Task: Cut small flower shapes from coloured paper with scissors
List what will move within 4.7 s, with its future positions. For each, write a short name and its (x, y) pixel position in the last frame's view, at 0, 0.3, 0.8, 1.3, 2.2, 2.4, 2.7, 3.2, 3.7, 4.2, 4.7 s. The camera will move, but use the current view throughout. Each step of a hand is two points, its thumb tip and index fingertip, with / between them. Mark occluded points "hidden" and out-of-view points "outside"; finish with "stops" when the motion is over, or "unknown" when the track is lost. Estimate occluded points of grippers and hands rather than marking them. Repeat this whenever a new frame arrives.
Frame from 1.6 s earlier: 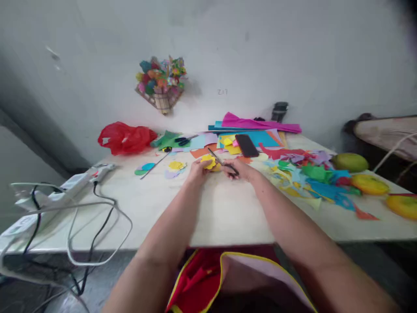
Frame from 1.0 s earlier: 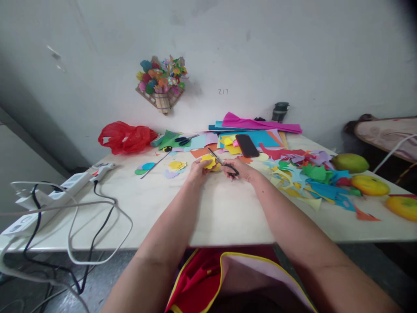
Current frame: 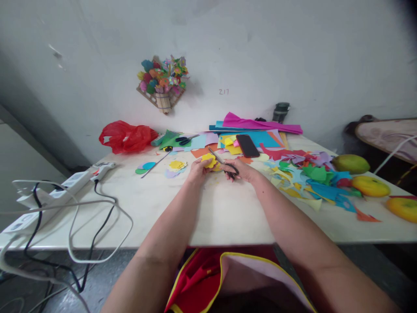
black-handled scissors: (223, 163) (223, 163) (229, 154) (229, 154) (229, 165) (228, 168) stops
left hand: (213, 160)/(211, 158) (213, 159)/(211, 159) (220, 165)/(217, 163) (221, 164)/(215, 164) (203, 156)/(199, 157) (203, 157)/(200, 158) (204, 159)/(201, 159) stops
right hand: (218, 167)/(224, 171) (217, 170)/(224, 171) (221, 163)/(225, 156) (221, 162)/(225, 156) (226, 172)/(230, 173) (226, 177)/(228, 175) (225, 180)/(226, 177) stops

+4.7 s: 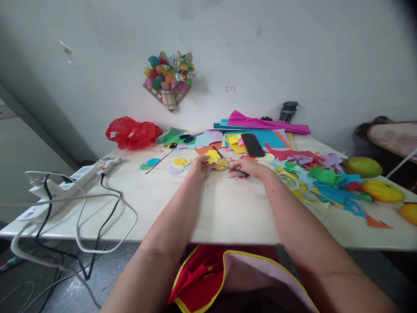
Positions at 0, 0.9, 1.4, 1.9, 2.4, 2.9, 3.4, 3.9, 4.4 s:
black-handled scissors: (231, 169) (230, 168) (235, 163) (232, 153) (232, 153) (234, 153) (232, 151) (229, 158) (227, 162)
yellow paper flower cutout: (212, 156) (212, 156) (210, 152) (218, 154) (220, 154) (219, 154) (221, 163) (216, 158) (215, 159)
left hand: (208, 158)/(207, 155) (210, 157)/(208, 154) (208, 153)/(204, 156) (217, 155)/(213, 158) (219, 155)/(214, 159) (218, 155)/(214, 158) (223, 164)/(220, 162) (220, 158)/(217, 158) (220, 157)/(218, 158)
right hand: (226, 179)/(229, 174) (226, 179)/(229, 175) (232, 171)/(232, 170) (221, 160)/(228, 156) (222, 158)/(228, 154) (222, 156)/(229, 153) (225, 160)/(228, 153) (222, 162)/(224, 162) (219, 166)/(223, 168)

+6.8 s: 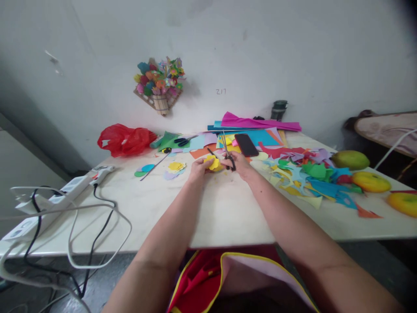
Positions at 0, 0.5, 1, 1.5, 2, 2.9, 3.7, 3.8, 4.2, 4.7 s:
black-handled scissors: (227, 154) (226, 153) (225, 155) (228, 153) (232, 151) (227, 154) (222, 162) stops
left hand: (216, 159)/(212, 161) (224, 168)/(219, 166) (219, 162)/(215, 163) (218, 161)/(215, 161) (220, 163)/(217, 162) (219, 163)/(215, 163) (215, 159)/(212, 158) stops
right hand: (218, 162)/(223, 156) (221, 163)/(224, 156) (218, 165)/(222, 159) (220, 162)/(224, 156) (223, 157)/(227, 153) (220, 164)/(222, 158) (216, 168)/(221, 169) stops

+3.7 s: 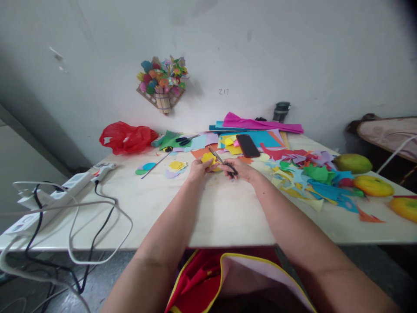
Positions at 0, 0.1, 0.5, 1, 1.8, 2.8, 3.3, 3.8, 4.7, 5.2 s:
black-handled scissors: (223, 162) (223, 162) (223, 163) (222, 162) (229, 154) (224, 161) stops
left hand: (216, 159)/(213, 158) (215, 159)/(213, 158) (214, 159)/(212, 158) (214, 160)/(212, 159) (221, 167)/(218, 165) (217, 160)/(216, 160) (214, 160)/(212, 158) stops
right hand: (217, 168)/(222, 169) (217, 168)/(223, 170) (217, 169)/(222, 170) (216, 169)/(221, 170) (221, 164)/(225, 158) (218, 169)/(222, 167) stops

